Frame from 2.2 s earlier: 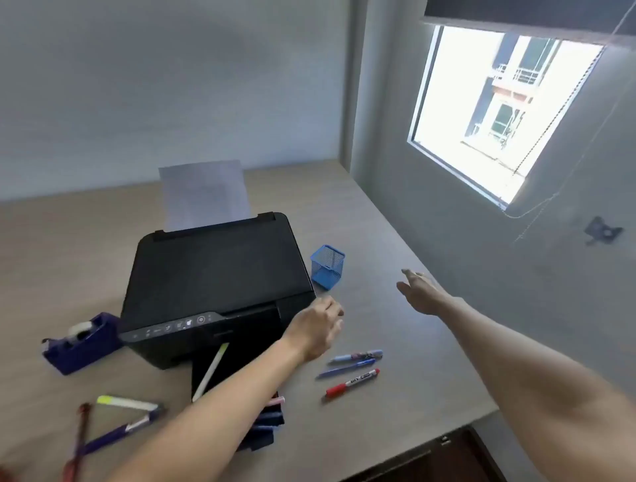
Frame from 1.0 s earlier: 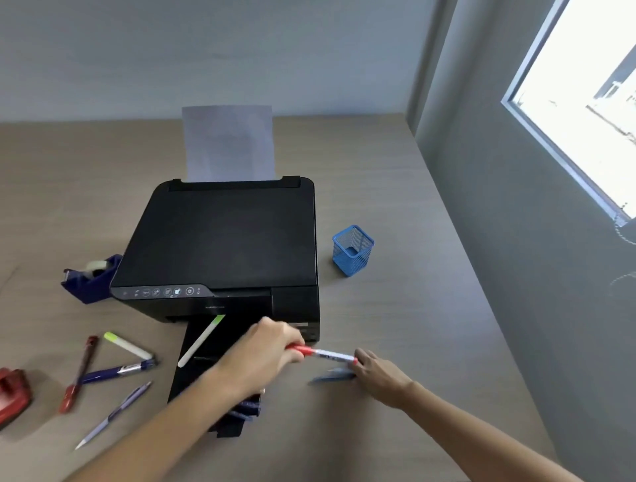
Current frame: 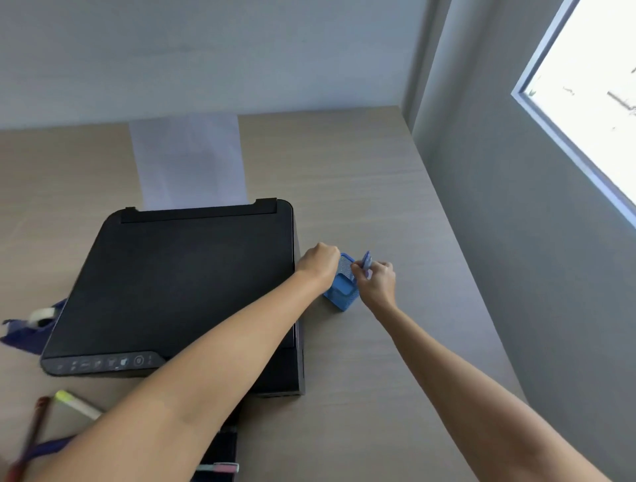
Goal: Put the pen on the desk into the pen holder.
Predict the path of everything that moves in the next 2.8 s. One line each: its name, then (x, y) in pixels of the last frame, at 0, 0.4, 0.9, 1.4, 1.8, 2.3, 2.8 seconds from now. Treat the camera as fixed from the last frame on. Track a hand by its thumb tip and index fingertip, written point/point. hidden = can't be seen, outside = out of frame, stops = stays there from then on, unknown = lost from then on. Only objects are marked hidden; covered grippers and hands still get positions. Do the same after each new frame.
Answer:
pair of light blue pens: (366, 263) (358, 278) (358, 278) (358, 278) (358, 278) (358, 278) hidden
green-capped white highlighter: hidden hidden (172, 390) (158, 397) (160, 463) (118, 464) (292, 262)
black marker: (203, 427) (203, 427) (203, 427) (192, 423) (201, 413) (210, 394) (375, 285)
blue ballpoint pen: outside outside outside outside outside (148, 474) (301, 277)
left hand: (319, 267)/(328, 267) (301, 274)/(308, 255) (154, 407)/(151, 407) (123, 423)/(139, 401) outside/(143, 477) (113, 476)/outside (275, 271)/(269, 274)
right hand: (356, 267)/(352, 275) (362, 255)/(366, 247) (179, 442)/(183, 439) (206, 426)/(204, 408) (222, 430)/(216, 426) (209, 411)/(209, 422) (376, 284)/(388, 283)

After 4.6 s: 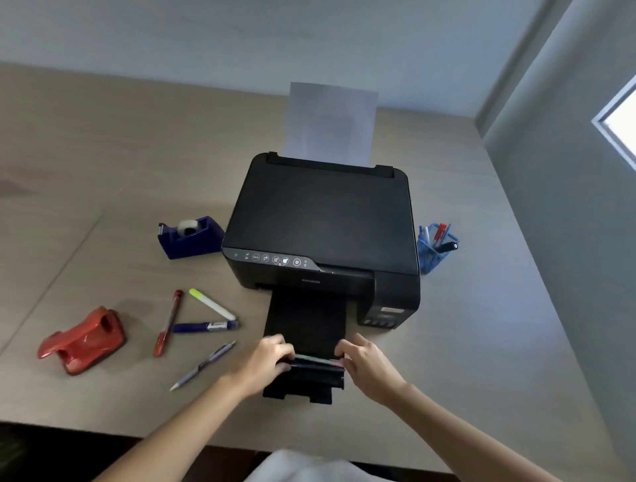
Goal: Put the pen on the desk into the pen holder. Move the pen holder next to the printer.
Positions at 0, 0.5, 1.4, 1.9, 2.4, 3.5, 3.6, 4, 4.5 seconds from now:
dark blue pen: (314, 367) (309, 368) (437, 234) hidden hidden hidden hidden hidden hidden
mint and pink pen: (318, 360) (317, 357) (497, 224) (482, 230) (443, 235) stops
red pen and lilac pen bunch: (168, 323) (168, 323) (168, 323) (168, 323) (168, 323) (202, 363) (206, 364) (162, 371) (213, 276)
blue marker and yellow highlighter bunch: (209, 319) (209, 319) (209, 319) (209, 319) (209, 319) (204, 316) (204, 315) (201, 320) (281, 204)
left hand: (290, 365)/(291, 359) (293, 359)/(290, 355) (433, 221)/(431, 217) (427, 228)/(432, 226) (253, 229)/(257, 221) (194, 373)/(182, 361) (196, 398)/(180, 384) (146, 381)/(138, 393) (222, 276)/(230, 269)
right hand: (343, 354)/(338, 353) (343, 355)/(345, 358) (497, 222)/(492, 225) (469, 224)/(461, 219) (338, 189)/(330, 189) (226, 305)/(223, 297) (218, 304)/(221, 300) (216, 327)/(222, 318) (293, 230)/(302, 237)

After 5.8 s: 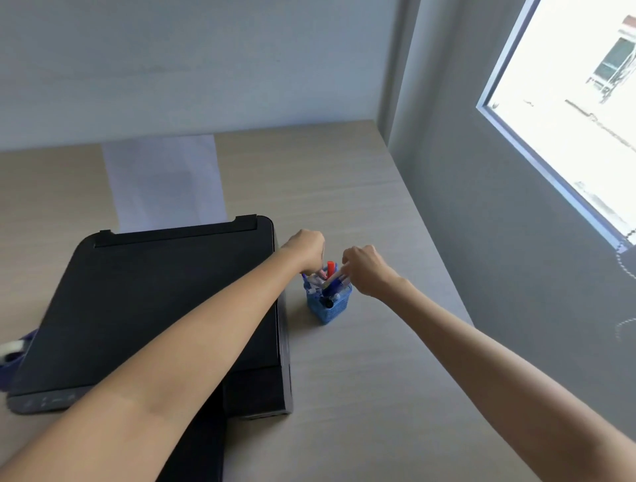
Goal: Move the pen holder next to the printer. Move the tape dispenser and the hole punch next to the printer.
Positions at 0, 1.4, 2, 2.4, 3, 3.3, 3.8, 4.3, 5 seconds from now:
red pen and lilac pen bunch: (316, 278) (307, 258) stops
blue marker and yellow highlighter bunch: (336, 281) (326, 253) stops
blue mesh pen holder: (328, 298) (321, 276) stops
blue tape dispenser: (12, 362) (12, 362) (12, 362) (12, 362) (12, 362) (11, 371) outside (228, 213) (390, 281)
red hole punch: outside outside outside outside outside outside outside (111, 353) (326, 331)
left hand: (321, 268)/(315, 267) (284, 233)/(313, 261) (285, 210)/(284, 216) outside/(13, 280) outside outside outside (107, 358)/(126, 323) (341, 337)/(328, 317)
right hand: (348, 270)/(350, 270) (341, 255)/(326, 265) (336, 209)/(335, 227) (97, 242)/(97, 260) (10, 372)/(20, 336) (14, 381)/(26, 355) outside (227, 223)/(259, 208) (388, 284)/(404, 284)

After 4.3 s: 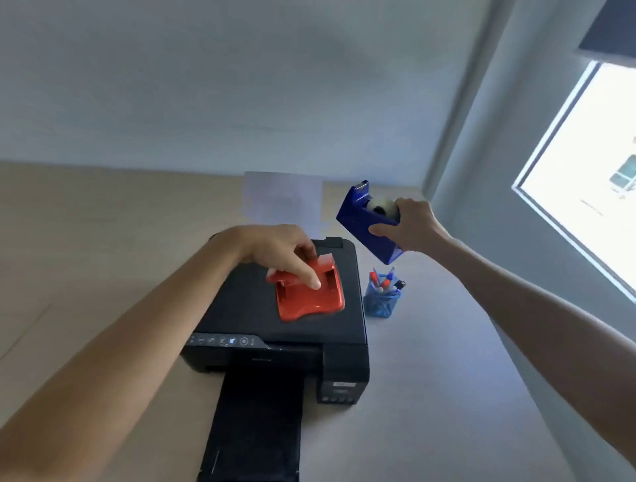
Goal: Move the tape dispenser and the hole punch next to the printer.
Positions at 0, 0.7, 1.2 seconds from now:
blue tape dispenser: (371, 223) (456, 307) (430, 309)
red hole punch: (308, 289) (415, 328) (410, 327)
left hand: (321, 285)/(316, 274) (417, 342)/(403, 327) (410, 344)/(397, 330)
right hand: (372, 228)/(392, 223) (455, 308)/(468, 312) (427, 315)/(443, 315)

